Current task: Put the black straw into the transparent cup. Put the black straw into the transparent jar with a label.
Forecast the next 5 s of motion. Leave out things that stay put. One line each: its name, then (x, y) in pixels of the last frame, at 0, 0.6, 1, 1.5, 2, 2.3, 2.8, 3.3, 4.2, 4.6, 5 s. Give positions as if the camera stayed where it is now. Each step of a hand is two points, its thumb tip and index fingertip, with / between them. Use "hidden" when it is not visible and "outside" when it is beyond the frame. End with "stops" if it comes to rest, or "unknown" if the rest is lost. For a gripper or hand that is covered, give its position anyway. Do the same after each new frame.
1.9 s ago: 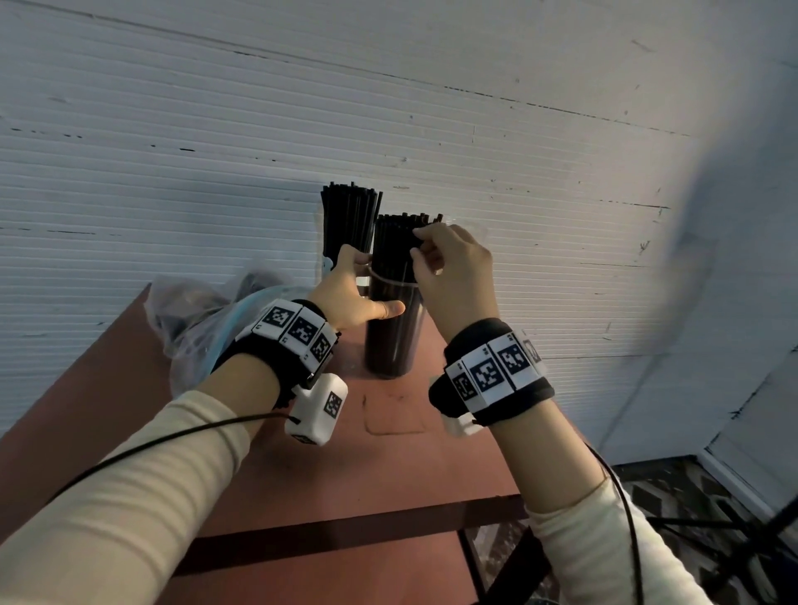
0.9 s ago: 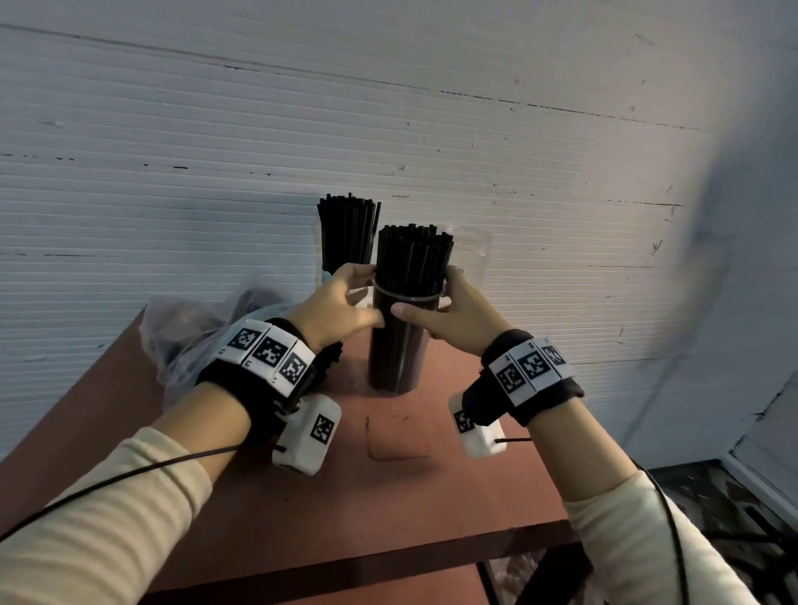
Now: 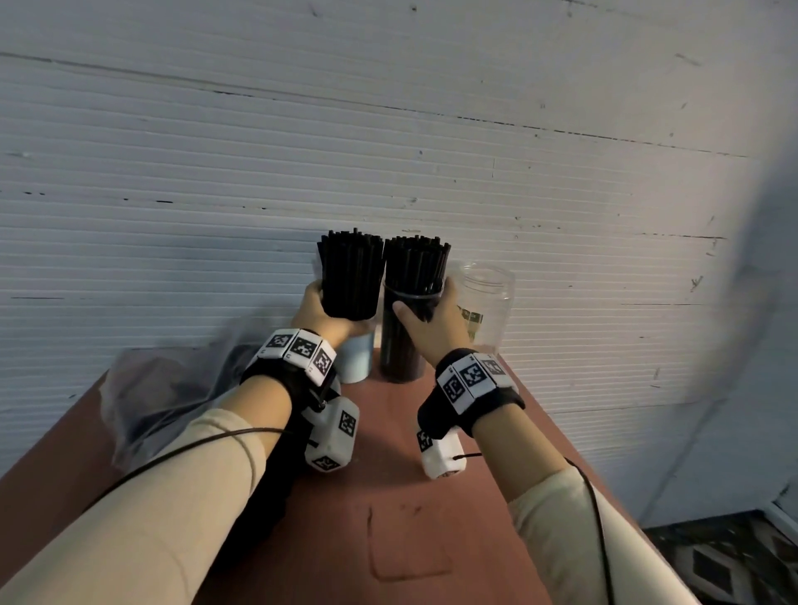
light blue cup of black straws: (352, 321) (352, 322) (352, 322) (329, 337) stops
transparent jar with a label: (478, 316) (475, 317) (468, 356) (410, 401) (396, 431) stops
plastic bag of black straws: (193, 393) (193, 393) (193, 393) (244, 424) (228, 417) (228, 396) (212, 409) (216, 421) (168, 439) stops
bundle of black straws: hidden hidden hidden hidden hidden hidden hidden (252, 433) (358, 415) (340, 458) (343, 463)
left hand: (371, 322)/(330, 286) (370, 322)/(329, 285) (381, 319)/(339, 300) (265, 386)/(266, 353) (188, 413)/(231, 388) (172, 387)/(224, 356) (161, 389)/(217, 350) (214, 437)/(231, 356) (416, 437)/(415, 430) (408, 437)/(400, 384) (422, 484)/(409, 477)
right hand: (390, 301)/(439, 281) (462, 300)/(514, 273) (458, 336)/(511, 296) (390, 373)/(461, 309) (263, 407)/(275, 403) (200, 439)/(219, 397) (224, 443)/(214, 434) (286, 455)/(252, 443) (350, 322)/(321, 260) (274, 394)/(275, 325) (316, 395)/(303, 380)

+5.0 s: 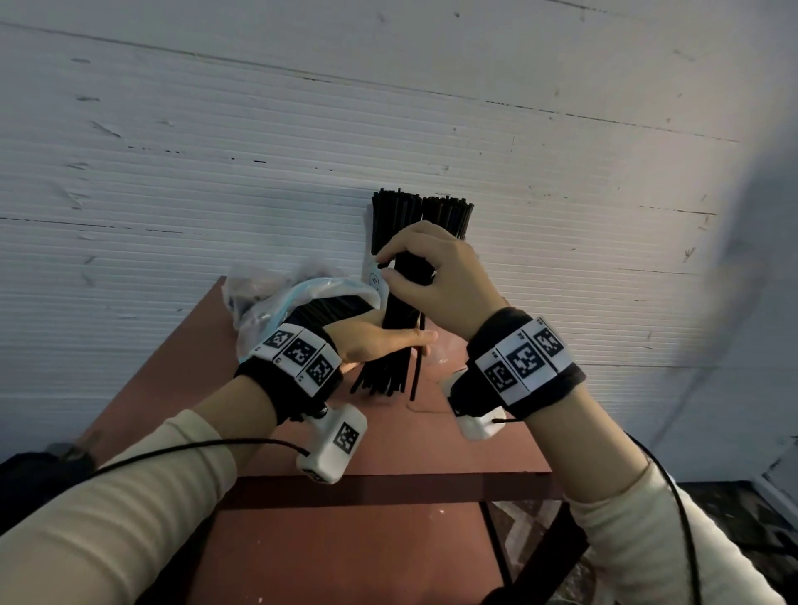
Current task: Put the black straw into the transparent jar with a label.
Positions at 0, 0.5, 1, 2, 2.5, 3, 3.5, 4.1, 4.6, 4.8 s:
plastic bag of black straws: (289, 308) (289, 308) (289, 308) (289, 308) (308, 319) (293, 320) (292, 309) (292, 308) (305, 311) (282, 307)
bundle of black straws: (399, 314) (408, 289) (526, 175) (440, 282) stops
bundle of black straws: hidden hidden hidden hidden hidden hidden hidden hidden (336, 313) (359, 324)
left hand: (445, 333)/(435, 344) (442, 319)/(431, 335) (472, 282)/(433, 209) (471, 290)/(437, 237) (339, 285)/(345, 268) (285, 323)/(312, 295) (283, 297)/(301, 262) (273, 306)/(303, 272) (310, 319)/(322, 269) (355, 360)/(376, 301)
right hand: (388, 266)/(381, 259) (384, 295)/(429, 203) (498, 163)/(504, 166) (454, 212)/(477, 198) (356, 281)/(358, 277) (313, 317)/(312, 323) (304, 321)/(296, 302) (317, 329)/(301, 314) (353, 333)/(333, 320) (378, 346)/(353, 334)

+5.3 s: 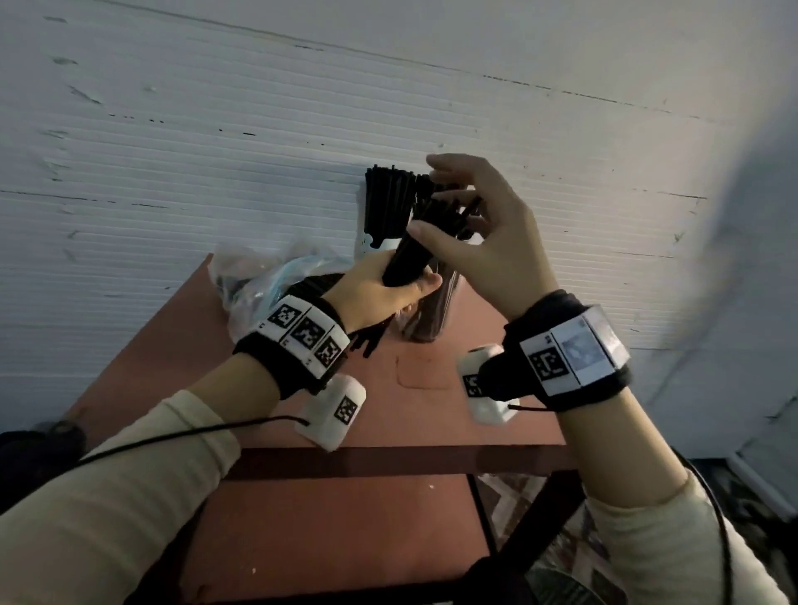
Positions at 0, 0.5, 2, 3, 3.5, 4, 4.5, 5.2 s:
transparent jar with a label: (431, 297) (431, 297) (434, 284) (435, 281) (439, 280) (431, 288) stops
plastic bag of black straws: (272, 287) (272, 287) (272, 287) (272, 287) (272, 287) (272, 287) (284, 297) (279, 295)
bundle of black straws: (405, 268) (402, 291) (490, 174) hidden hidden hidden hidden hidden
left hand: (438, 278)/(430, 288) (438, 296)/(442, 278) (459, 262)/(411, 193) (461, 264)/(429, 224) (465, 262)/(427, 223) (363, 256)/(359, 223) (286, 303)/(296, 277) (255, 282)/(284, 266)
right hand: (417, 224)/(431, 164) (388, 241)/(387, 199) (485, 132)/(496, 136) (433, 179)/(436, 136) (444, 191)/(435, 195) (403, 184)/(402, 174) (284, 319)/(292, 307) (301, 312)/(284, 297)

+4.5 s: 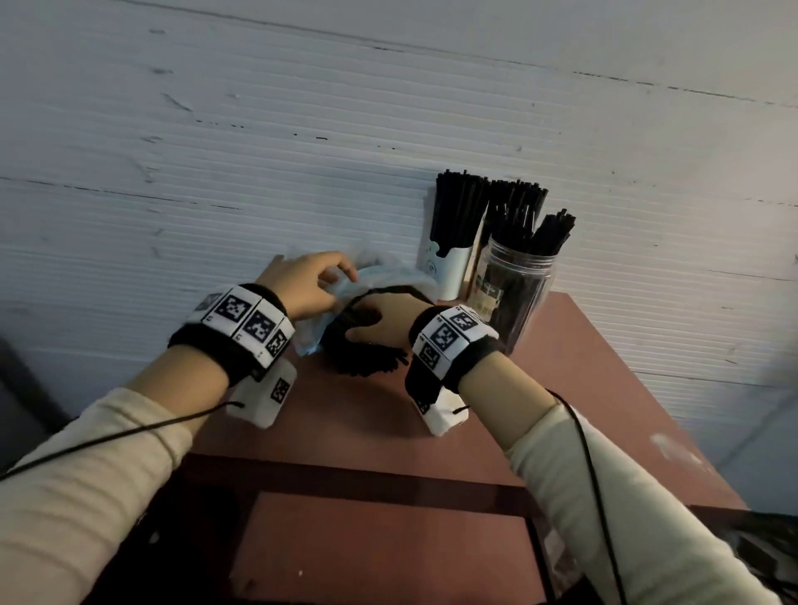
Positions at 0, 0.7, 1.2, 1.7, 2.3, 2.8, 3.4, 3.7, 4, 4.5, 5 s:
plastic bag of black straws: (349, 306) (344, 303) (362, 301) (339, 290) stops
bundle of black straws: hidden hidden (399, 313) (478, 317) (494, 323) (488, 321) (562, 242) (622, 157) (575, 187) hidden hidden
left hand: (352, 312)/(364, 286) (322, 289)/(351, 274) (359, 303)/(370, 262) (476, 330)/(463, 322) (537, 323)/(525, 325) (523, 339)/(505, 371) (594, 304)/(553, 273) (575, 278)/(496, 187) (552, 287)/(515, 237) (547, 284)/(515, 241) (534, 282)/(521, 244)
right hand: (348, 329)/(356, 316) (365, 322)/(348, 305) (416, 339)/(388, 320) (488, 337)/(461, 299) (477, 256)/(470, 242) (479, 269)/(487, 216) (541, 213)/(549, 221) (604, 122)/(620, 139) (565, 150)/(580, 161) (525, 186)/(578, 110) (519, 216)/(507, 196)

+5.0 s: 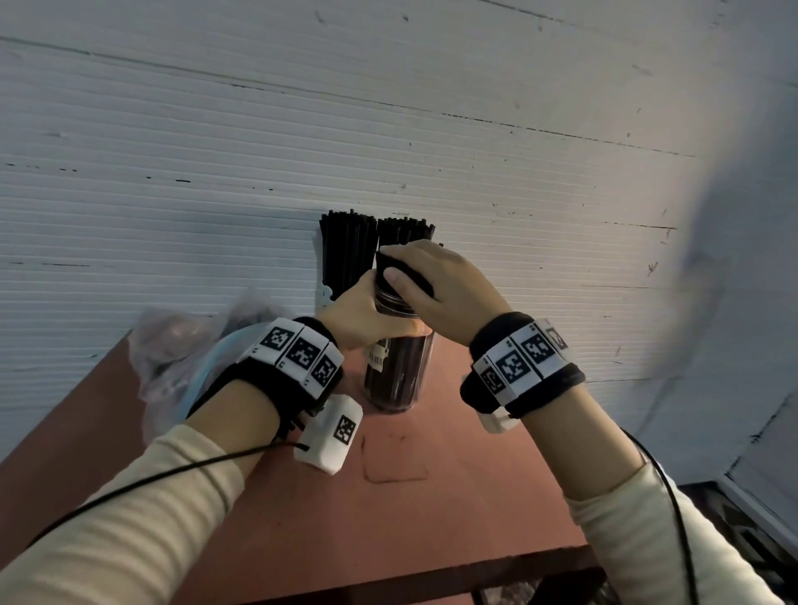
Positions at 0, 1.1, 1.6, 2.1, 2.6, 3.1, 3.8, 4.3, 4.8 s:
plastic bag of black straws: (202, 358) (226, 377) (221, 372) (215, 373) (211, 372) (203, 359) stops
bundle of black straws: hidden hidden hidden hidden (241, 365) (327, 393) (375, 348) (368, 387) (368, 392)
left hand: (422, 327)/(407, 287) (210, 379)/(248, 343) (206, 374)/(240, 339) (197, 376)/(236, 339) (199, 378)/(227, 332) (320, 426)/(343, 352) (425, 349)/(417, 363) (414, 400)/(408, 401) (413, 393)/(409, 414)
right hand: (393, 264)/(382, 241) (232, 404)/(234, 357) (246, 412)/(227, 384) (251, 384)/(233, 370) (257, 387)/(234, 378) (336, 430)/(305, 415) (381, 270)/(380, 216) (355, 325)/(334, 273) (351, 333)/(343, 307)

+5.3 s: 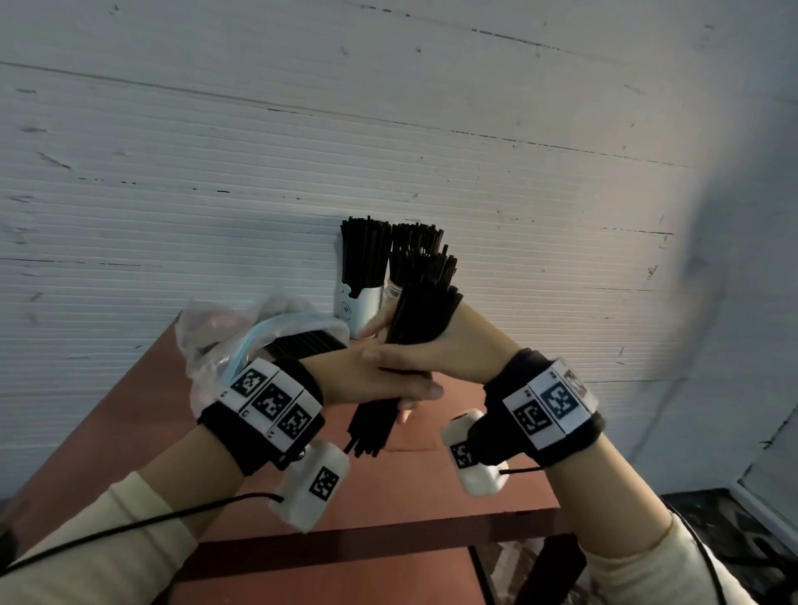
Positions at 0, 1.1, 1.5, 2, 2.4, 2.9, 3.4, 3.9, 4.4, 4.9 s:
bundle of black straws: (399, 364) (433, 232) (470, 214) (446, 223) (427, 285) hidden hidden hidden hidden hidden
left hand: (447, 388)/(420, 402) (428, 321)/(405, 274) (427, 321)/(407, 273) (425, 321)/(404, 273) (427, 320)/(401, 272) (427, 320)/(402, 274) (427, 321)/(401, 275) (432, 317)/(405, 268) (301, 306)/(317, 292) (242, 364)/(279, 337)
right hand: (367, 352)/(368, 332) (421, 209)/(435, 213) (466, 171)/(480, 176) (430, 193)/(437, 198) (402, 247)/(420, 251) (420, 236)/(410, 219) (433, 224)/(422, 223) (409, 257)/(401, 233) (346, 279)/(340, 273) (246, 403)/(256, 358)

